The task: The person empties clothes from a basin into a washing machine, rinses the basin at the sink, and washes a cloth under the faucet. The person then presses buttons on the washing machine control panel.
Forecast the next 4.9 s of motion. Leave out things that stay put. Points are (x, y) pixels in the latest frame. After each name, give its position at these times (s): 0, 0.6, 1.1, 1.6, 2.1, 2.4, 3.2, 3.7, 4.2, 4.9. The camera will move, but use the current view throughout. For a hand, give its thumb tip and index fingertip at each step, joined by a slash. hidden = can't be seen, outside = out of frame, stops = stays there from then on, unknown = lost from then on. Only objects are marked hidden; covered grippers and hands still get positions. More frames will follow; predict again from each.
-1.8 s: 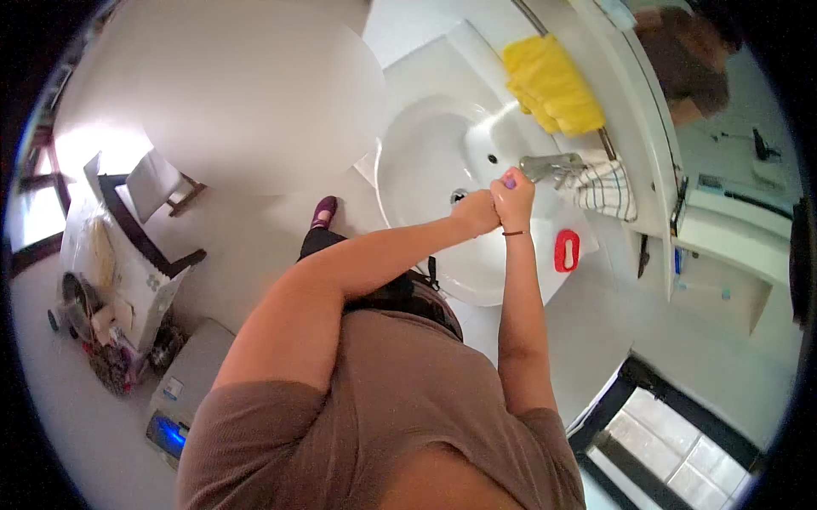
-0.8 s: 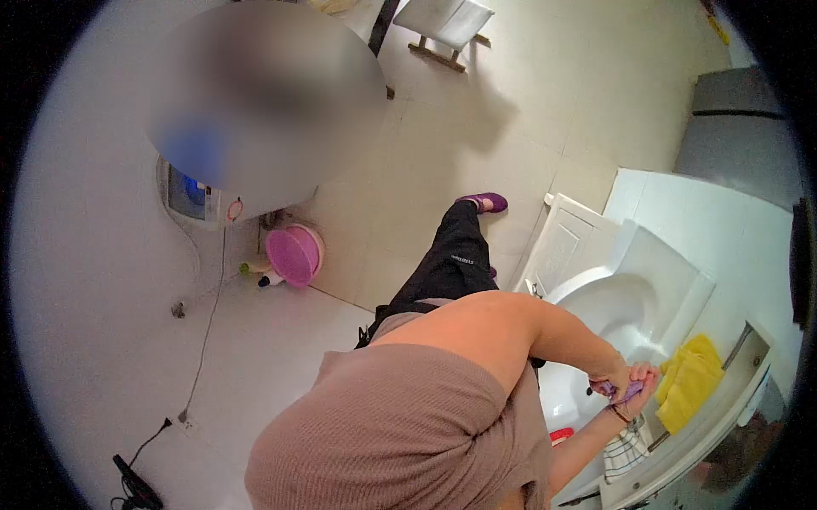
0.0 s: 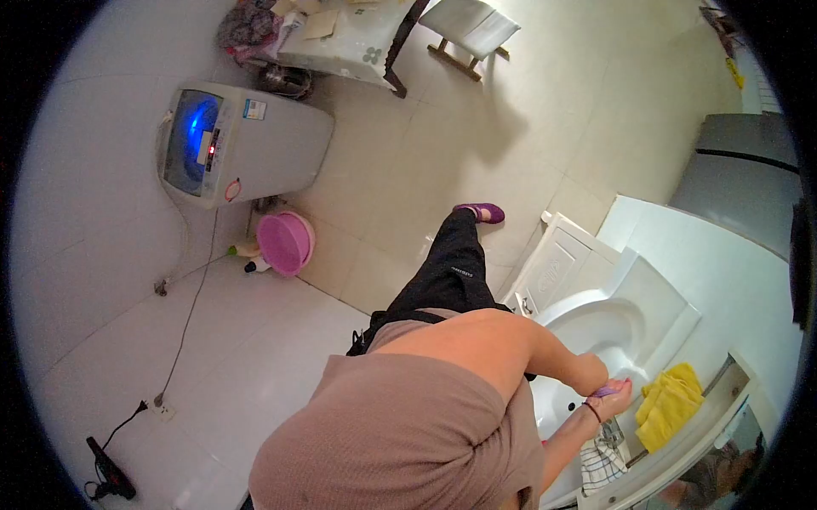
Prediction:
purple cloth: (606, 391) (589, 397) (542, 356) (330, 153) (311, 60) (270, 48) (161, 102) (171, 71) (208, 72) (209, 78)
left hand: (588, 388)/(586, 384) (571, 406)/(586, 382) (565, 309)/(568, 305) (316, 108)/(332, 101) (260, 37)/(267, 34) (252, 28)/(264, 27) (166, 78)/(169, 73) (168, 74)/(174, 69) (186, 61)/(205, 51) (194, 76)/(196, 77)
right hand: (632, 381)/(625, 383) (609, 403)/(610, 388) (570, 375)/(554, 347) (334, 123)/(338, 117) (345, 41)/(334, 52) (275, 27)/(274, 34) (141, 109)/(146, 102) (143, 101)/(157, 112) (209, 47)/(208, 62) (212, 63)/(216, 74)

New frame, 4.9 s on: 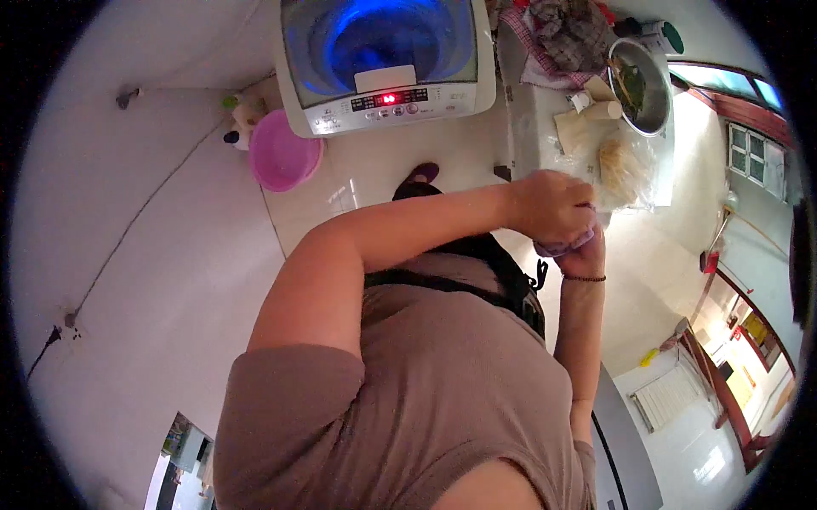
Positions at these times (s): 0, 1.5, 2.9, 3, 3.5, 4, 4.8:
purple cloth: (568, 242) (529, 314) stops
left hand: (580, 230)/(576, 218) (385, 156)/(382, 118) (384, 149)/(381, 114) (385, 149)/(381, 113) (381, 155)/(379, 113) (383, 155)/(382, 112) (386, 149)/(390, 112)
right hand: (584, 203)/(561, 189) (537, 309)/(527, 299) (535, 308)/(526, 297) (534, 309)/(525, 299) (535, 305)/(523, 294) (539, 305)/(529, 295) (538, 307)/(530, 298)

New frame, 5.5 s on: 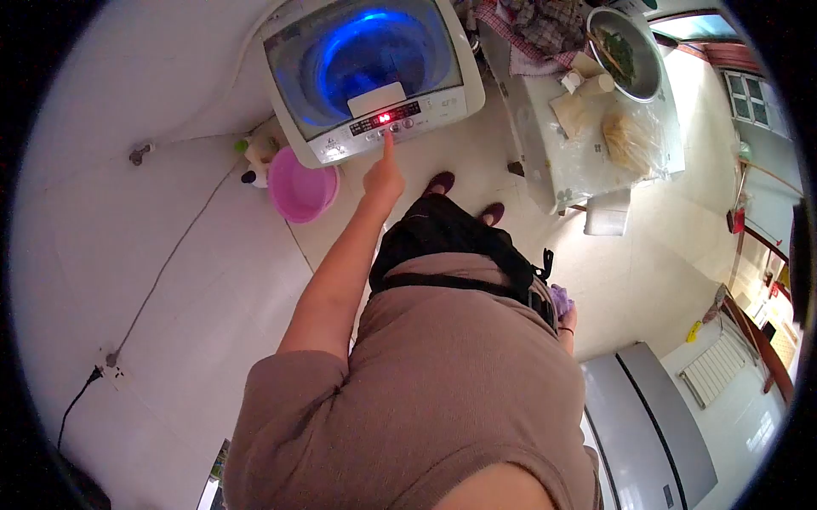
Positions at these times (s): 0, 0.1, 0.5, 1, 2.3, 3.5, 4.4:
purple cloth: (562, 300) (562, 301) (559, 304) (559, 301) (575, 282) (573, 282) (568, 282)
left hand: (392, 171)/(385, 133) (390, 170)/(384, 133) (382, 172)/(378, 134) (386, 175)/(378, 137) (388, 175)/(376, 138) (386, 173)/(371, 140) (375, 169)/(359, 136)
right hand: (566, 294)/(554, 286) (567, 296)/(555, 287) (565, 299)/(555, 290) (565, 295)/(555, 287) (582, 269)/(572, 264) stops

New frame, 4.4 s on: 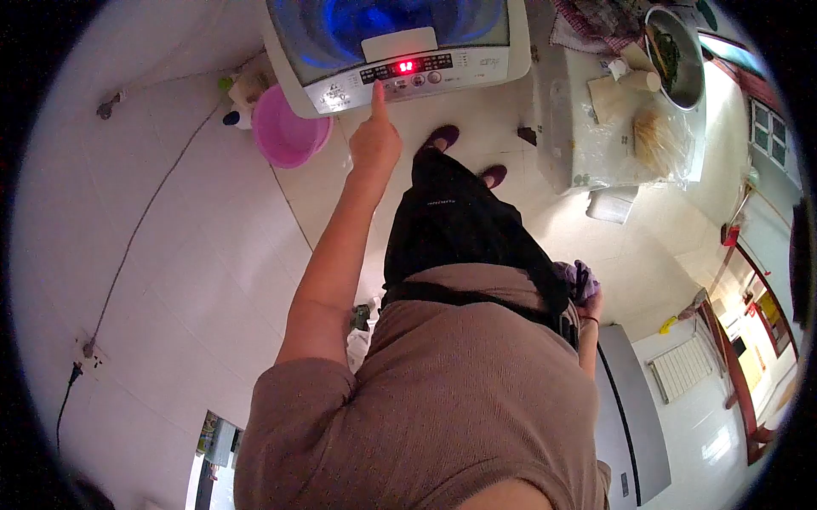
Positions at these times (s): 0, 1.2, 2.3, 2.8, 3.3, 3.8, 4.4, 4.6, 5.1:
left hand: (389, 128)/(373, 85) (386, 122)/(373, 81) (383, 120)/(370, 80) (381, 119)/(369, 78) (384, 118)/(374, 74) (382, 114)/(376, 73) stops

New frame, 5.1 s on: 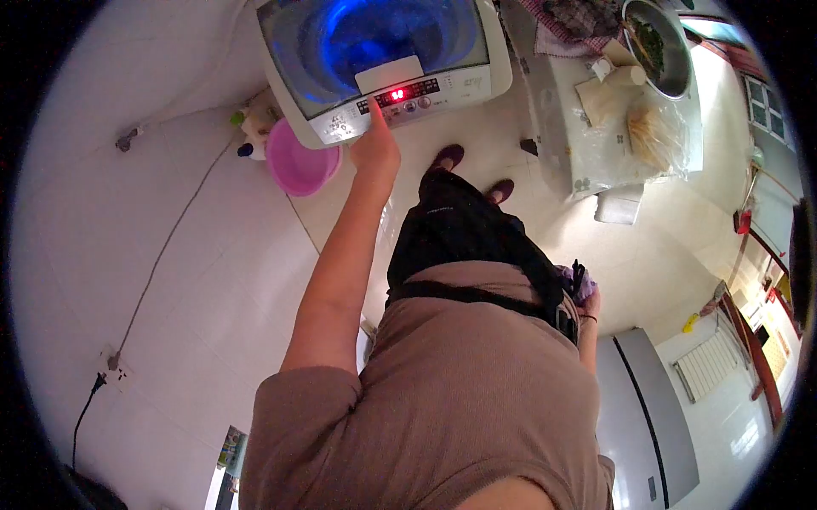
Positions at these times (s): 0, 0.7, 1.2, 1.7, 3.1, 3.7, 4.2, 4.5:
left hand: (381, 137)/(368, 101) (384, 134)/(371, 99) (382, 130)/(372, 95) (375, 135)/(365, 102) (395, 145)/(389, 107) stops

